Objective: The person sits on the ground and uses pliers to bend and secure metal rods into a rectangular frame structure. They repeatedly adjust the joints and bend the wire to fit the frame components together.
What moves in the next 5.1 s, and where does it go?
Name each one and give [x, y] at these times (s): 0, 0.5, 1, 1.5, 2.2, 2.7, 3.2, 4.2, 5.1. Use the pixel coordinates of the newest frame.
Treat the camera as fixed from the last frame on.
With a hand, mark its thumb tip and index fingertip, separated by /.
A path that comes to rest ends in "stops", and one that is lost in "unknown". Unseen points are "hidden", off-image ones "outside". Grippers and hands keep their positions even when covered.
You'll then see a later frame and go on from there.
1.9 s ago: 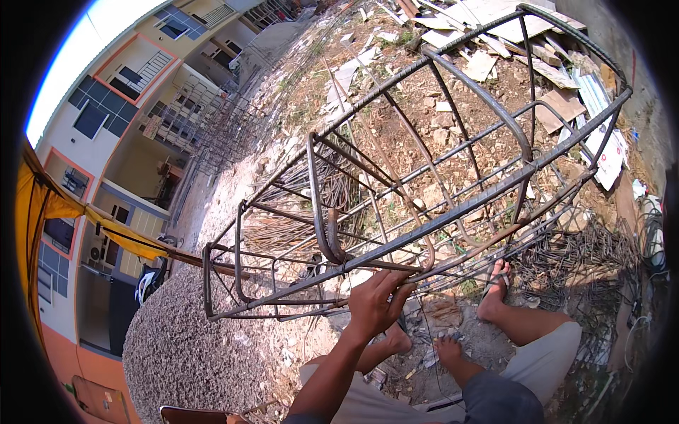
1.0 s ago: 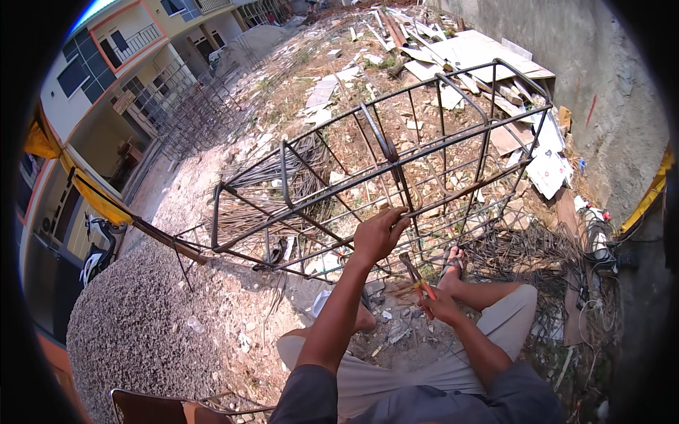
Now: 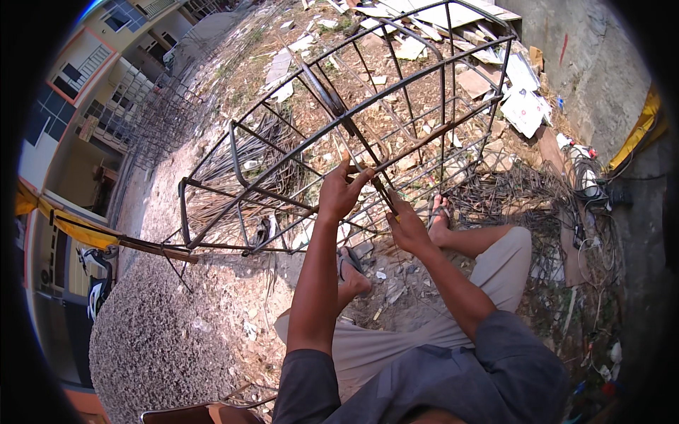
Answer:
orange-handled pliers: [389, 200] [385, 200] [390, 220] [382, 214] [386, 213] [401, 210] [399, 210] [397, 214] [397, 207]
left hand: [372, 172]/[351, 160] [371, 172]/[352, 162] [372, 173]/[357, 166] [369, 184]/[347, 156] [375, 180]/[354, 165] [381, 177]/[345, 156] [377, 175]/[352, 167] [394, 191]/[404, 194] [398, 182]/[405, 197]
right hand: [389, 214]/[391, 190] [383, 209]/[387, 193] [392, 214]/[382, 231] [376, 215]/[369, 222] [381, 211]/[373, 224] [406, 234]/[413, 209] [405, 226]/[396, 231] [401, 233]/[400, 241] [396, 232]/[417, 206]

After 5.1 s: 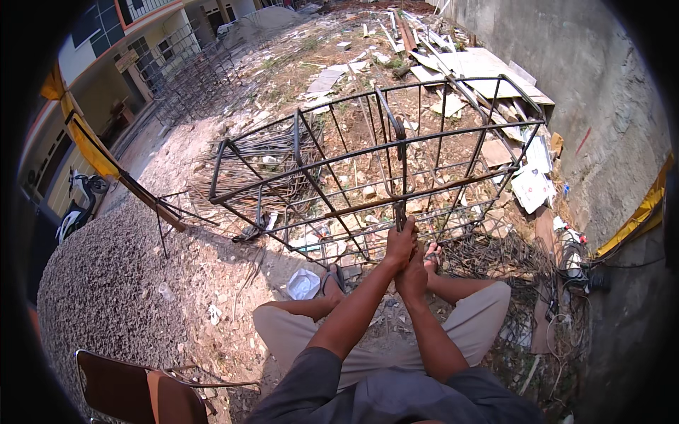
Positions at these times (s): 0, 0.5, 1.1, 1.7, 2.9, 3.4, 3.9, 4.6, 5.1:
orange-handled pliers: [403, 237] [403, 239] [402, 241] [402, 243] [398, 241] [396, 276] [390, 285] [390, 299] [386, 313]
left hand: [412, 216]/[414, 231] [412, 219]/[412, 225] [414, 215]/[412, 226] [417, 217]/[414, 224] [409, 213]/[408, 223] [403, 245]/[401, 253] [388, 254]/[397, 256] [384, 270]/[391, 276] [393, 284]/[401, 286]
right hand: [395, 260]/[420, 242] [393, 262]/[391, 262] [391, 260]/[411, 245] [390, 259]/[393, 257] [402, 262]/[389, 268] [389, 289]/[391, 283] [391, 286]/[391, 281] [405, 288]/[404, 289] [411, 282]/[406, 278]

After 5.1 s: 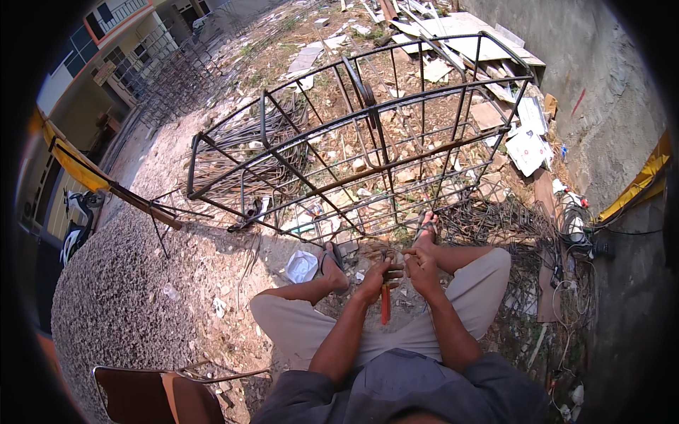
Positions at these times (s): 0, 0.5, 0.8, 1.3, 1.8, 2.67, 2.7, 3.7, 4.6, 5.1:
orange-handled pliers: [384, 288] [392, 275] [387, 278] [399, 183] [411, 148] [420, 139] [419, 139] [433, 147] [413, 159] [416, 159]
thin tie wire: [416, 270] [433, 289] [438, 281] [437, 256] [442, 243] [452, 246] [452, 245] [445, 255] [450, 248] [448, 247]
left hand: [388, 258]/[396, 259] [394, 258]/[399, 261] [385, 252]/[395, 256] [410, 181]/[406, 173] [423, 155]/[412, 146] [431, 147]/[418, 141] [430, 146]/[417, 141] [438, 151]/[431, 141] [430, 147]/[434, 139] [430, 154]/[429, 147]
right hand: [405, 255]/[400, 251] [414, 253]/[408, 251] [428, 237]/[422, 230] [419, 199]/[418, 184] [423, 168]/[421, 160] [439, 158]/[439, 155] [439, 157]/[441, 155] [448, 150]/[443, 155] [440, 151]/[444, 151] [443, 154]/[452, 143]

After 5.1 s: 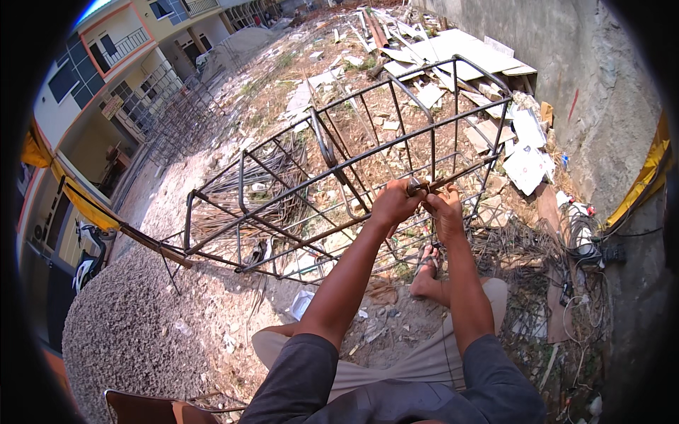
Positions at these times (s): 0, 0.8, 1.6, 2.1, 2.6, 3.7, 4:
thin tie wire: [441, 286] [433, 282] [432, 285] [424, 290] [431, 288] [438, 293] [436, 292]
right hand: [429, 195]/[442, 179] [421, 201]/[430, 207] [434, 182]/[428, 191] [433, 184]/[424, 186] [434, 185]/[428, 193] stops

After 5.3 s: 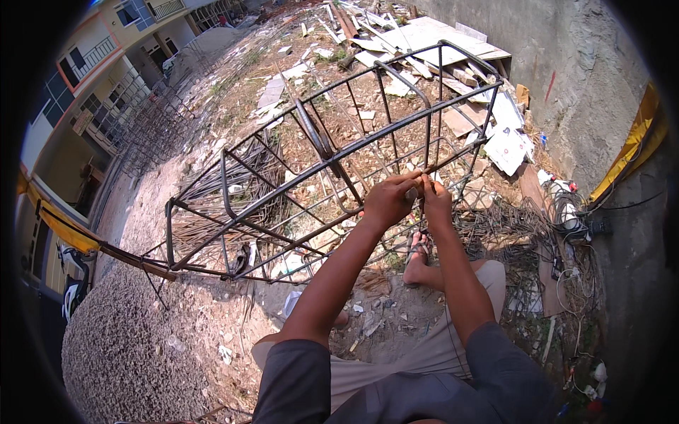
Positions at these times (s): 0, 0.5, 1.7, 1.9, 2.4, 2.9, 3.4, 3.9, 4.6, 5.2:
orange-handled pliers: [410, 196] [393, 193] [399, 189] [399, 190] [400, 188] [405, 184] [404, 186] [424, 247] [434, 225] [430, 226]
thin tie wire: [436, 283] [420, 276] [430, 285] [430, 284] [436, 285] [443, 286] [439, 285] [437, 304] [432, 305] [429, 302]
left hand: [415, 194]/[418, 182] [412, 179]/[409, 174] [416, 182]/[412, 176] [415, 182]/[411, 175] [414, 181]/[409, 176] [419, 182]/[412, 179] [421, 181]/[411, 175] [410, 197]/[408, 174] [417, 190]/[413, 172] [419, 190]/[415, 172]
right hand: [424, 175]/[417, 187] [420, 185]/[415, 185] [423, 183]/[415, 195] [418, 186]/[410, 193] [415, 194]/[410, 188] [428, 195]/[420, 190] [380, 214]/[392, 202] [416, 255]/[419, 248] [430, 236]/[434, 217] [428, 230]/[420, 226]

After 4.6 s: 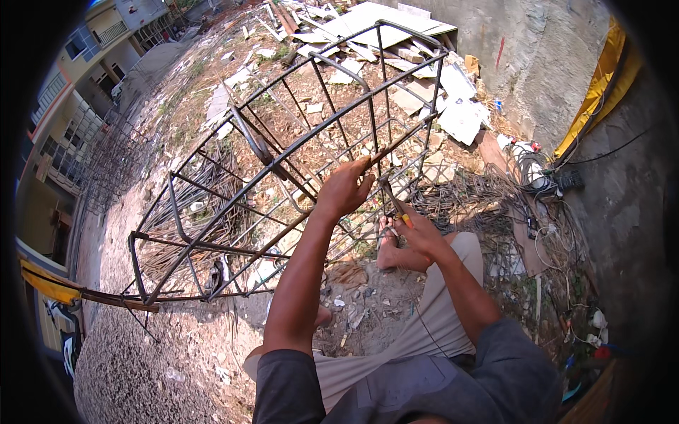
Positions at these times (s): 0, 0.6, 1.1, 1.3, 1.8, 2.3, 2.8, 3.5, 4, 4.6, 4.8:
orange-handled pliers: [397, 208] [392, 209] [392, 213] [393, 214] [392, 205] [397, 203] [381, 202] [390, 210] [410, 182] [406, 191] [395, 202]
left hand: [372, 176]/[365, 158] [374, 176]/[367, 158] [379, 179]/[371, 161] [381, 184]/[369, 164] [366, 177]/[364, 160] [363, 179]/[366, 161] [360, 180]/[361, 163] [363, 174]/[366, 163] [366, 173]/[366, 165] [377, 163]/[363, 165] [376, 164]/[363, 166]
right hand: [394, 220]/[395, 199] [390, 214]/[382, 211] [389, 209]/[385, 226] [394, 209]/[383, 226] [398, 234]/[409, 209] [399, 222]/[397, 223] [375, 209]/[377, 209] [395, 235]/[387, 238] [419, 187]/[420, 177] [408, 201]/[414, 197] [398, 213]/[397, 228]

